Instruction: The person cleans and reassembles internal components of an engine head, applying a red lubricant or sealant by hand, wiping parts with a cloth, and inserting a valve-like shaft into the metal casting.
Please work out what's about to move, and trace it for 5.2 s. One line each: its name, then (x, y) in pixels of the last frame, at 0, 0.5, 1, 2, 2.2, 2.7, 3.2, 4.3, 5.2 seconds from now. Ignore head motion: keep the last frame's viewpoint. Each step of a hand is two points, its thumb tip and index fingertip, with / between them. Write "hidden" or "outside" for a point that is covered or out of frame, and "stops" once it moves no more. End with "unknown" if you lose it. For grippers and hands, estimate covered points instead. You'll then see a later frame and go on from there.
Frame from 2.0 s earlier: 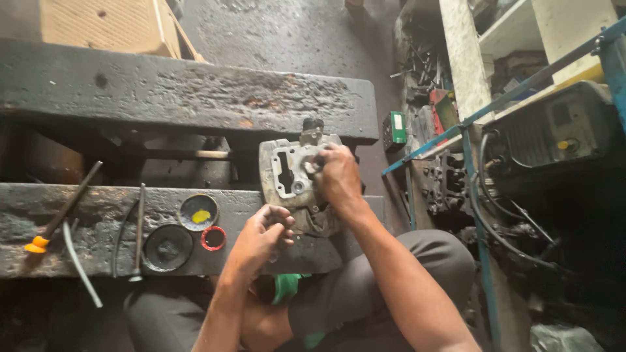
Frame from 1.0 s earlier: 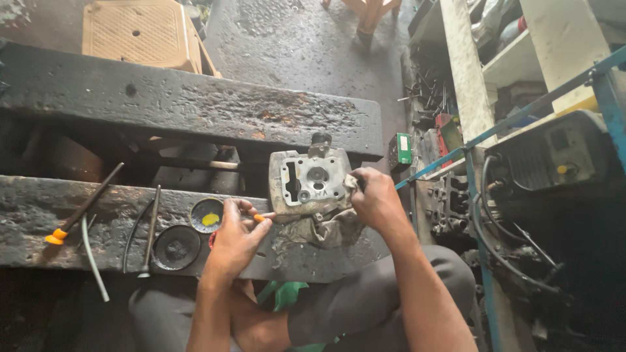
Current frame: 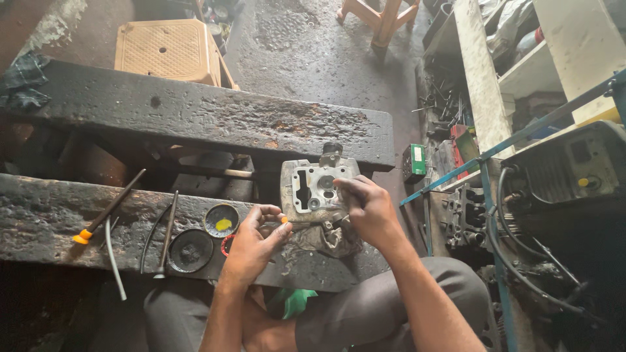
cigarette with orange filter: (289, 219) (292, 220) (293, 223) hidden hidden hidden hidden (320, 271) hidden
left hand: (288, 226)/(282, 214) (293, 227)/(289, 218) (296, 229)/(293, 219) (294, 223)/(292, 227) (298, 222)/(291, 229) (297, 225)/(291, 230) (296, 233)/(293, 230) (314, 285)/(308, 272) (331, 272)/(314, 228)
right hand: (344, 192)/(336, 181) (343, 201)/(335, 194) (339, 201)/(335, 189) (340, 185)/(334, 174) (330, 183)/(331, 180) (329, 186)/(325, 182) (332, 185)/(327, 185) (329, 192)/(325, 189) (323, 218)/(320, 216)

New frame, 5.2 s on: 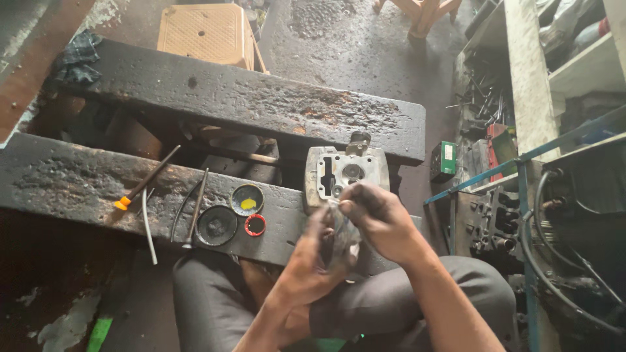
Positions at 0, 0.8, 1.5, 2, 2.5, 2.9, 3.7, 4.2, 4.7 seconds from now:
dirty grey cloth rag: (339, 235) (331, 248) (345, 275) (372, 177) (381, 174) (371, 183) (339, 189) (334, 220) (331, 219)
wooden valve lapping stick with dark suction cup: (198, 207) (198, 207) (198, 207) (198, 207) (196, 206) (194, 216) (256, 219) (310, 223) (303, 219)
left hand: (349, 256)/(336, 212) (322, 245)/(331, 221) (312, 303)/(300, 281) (178, 254)/(168, 249) (195, 248)/(180, 236) (191, 249)/(176, 244) (321, 220)/(323, 203) (310, 228)/(314, 217) (308, 222)/(313, 217)
right hand: (345, 204)/(343, 202) (347, 267)/(324, 227) (360, 280)/(342, 269) (386, 154)/(379, 134) (391, 167)/(387, 137) (374, 175)/(369, 156) (339, 198)/(333, 192) (330, 224)/(329, 220) (336, 233)/(325, 215)

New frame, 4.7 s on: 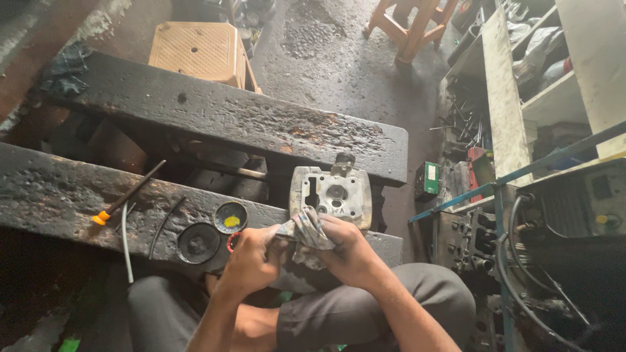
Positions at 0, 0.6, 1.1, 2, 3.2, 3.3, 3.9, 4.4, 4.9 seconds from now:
dirty grey cloth rag: (309, 237) (313, 236) (316, 231) (313, 241) (291, 270) (291, 270) (291, 270) (291, 270) (303, 270)
wooden valve lapping stick with dark suction cup: (282, 236) (235, 238) (284, 247) (229, 253) (314, 246) (355, 247) (357, 203) (358, 200) (403, 184)
small metal engine valve: hidden hidden hidden hidden (268, 214) (279, 210) (338, 191) stops
left hand: (286, 239)/(292, 234) (286, 247)/(289, 241) (288, 254)/(297, 238) (289, 249)/(288, 233) (267, 213)/(274, 216) (273, 213)/(279, 218) (341, 263)/(337, 238) (339, 263)/(334, 238) (292, 267)/(288, 259)
right hand: (313, 250)/(303, 233) (309, 232)/(302, 226) (319, 240)/(314, 221) (307, 246)/(302, 231) (303, 256)/(296, 236) (329, 229)/(327, 215) (351, 207)/(347, 198) (350, 200)/(351, 195) (417, 174)/(411, 184)

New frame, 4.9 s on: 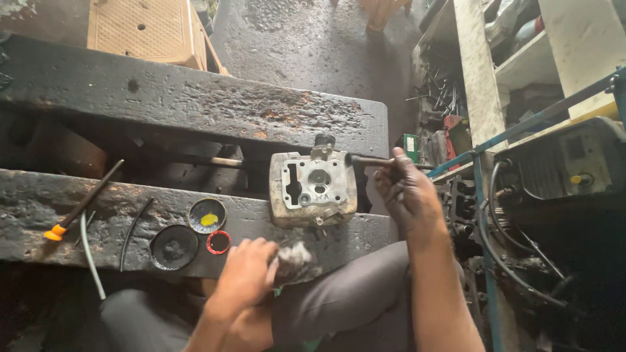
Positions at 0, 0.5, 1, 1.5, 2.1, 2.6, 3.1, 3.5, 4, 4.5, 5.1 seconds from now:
dirty grey cloth rag: (291, 260) (304, 192) (319, 202) (303, 187) (304, 179) (308, 180) (309, 180) (289, 247) (293, 254) (298, 251) (300, 251)
wooden valve lapping stick with dark suction cup: (386, 163) (361, 179) (421, 175) (429, 172) (421, 172) (419, 172) (420, 171) (385, 175) (334, 186) (345, 174) (339, 181)
left hand: (278, 262)/(273, 254) (330, 209)/(318, 185) (325, 206)/(315, 202) (310, 175)/(306, 162) (308, 164)/(299, 164) (303, 179)/(304, 168) (295, 169)/(295, 162) (295, 220)/(288, 210) (290, 260)/(286, 242) (306, 263)/(291, 241) (303, 258)/(293, 243)
right hand: (401, 152)/(395, 162) (366, 166)/(354, 175) (413, 159)/(405, 170) (425, 155)/(419, 165) (419, 156)/(414, 164) (418, 155)/(413, 163) (420, 154)/(414, 162) (366, 172)/(373, 167) (324, 185)/(322, 179) (327, 179)/(329, 171) (330, 186)/(323, 179)

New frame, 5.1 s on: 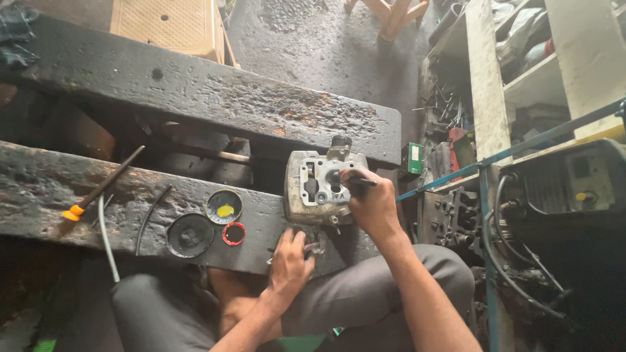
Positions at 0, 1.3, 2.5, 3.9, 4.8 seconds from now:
dirty grey cloth rag: (312, 247) (312, 247) (298, 258) (306, 249) (310, 256)
wooden valve lapping stick with dark suction cup: (358, 180) (375, 179) (368, 178) (364, 184) (411, 172)
small metal engine valve: (335, 177) (341, 184) (338, 181) (318, 220) (353, 178)
left hand: (313, 254)/(304, 239) (314, 252)/(302, 231) (300, 225)/(294, 225) (302, 237)/(301, 223) (306, 232)/(297, 239)
right hand: (348, 184)/(343, 177) (348, 188)/(353, 183) (343, 183)/(361, 179) (357, 178)/(351, 193) (372, 172)/(373, 170)

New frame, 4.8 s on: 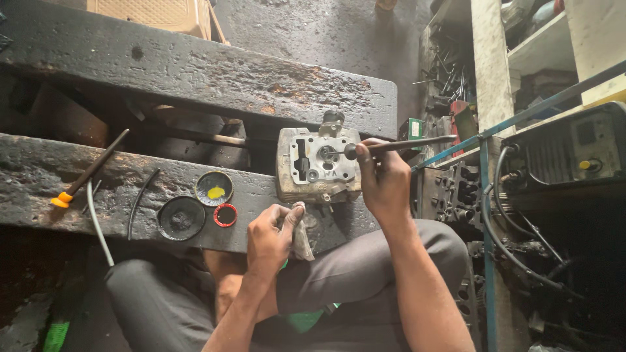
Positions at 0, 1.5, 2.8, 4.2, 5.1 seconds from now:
dirty grey cloth rag: (302, 235) (324, 249) stops
wooden valve lapping stick with dark suction cup: (402, 145) (337, 145) (344, 132) (334, 148) (338, 128)
small metal engine valve: (341, 153) (328, 155) hidden hidden hidden
left hand: (298, 210)/(290, 218) (299, 210)/(291, 192) (313, 97)/(322, 62) (271, 207)/(276, 188) (335, 177)/(330, 133)
right hand: (361, 146)/(363, 144) (322, 168)/(332, 120) (348, 147)/(350, 115) (357, 127)/(325, 147) (372, 108)/(335, 102)

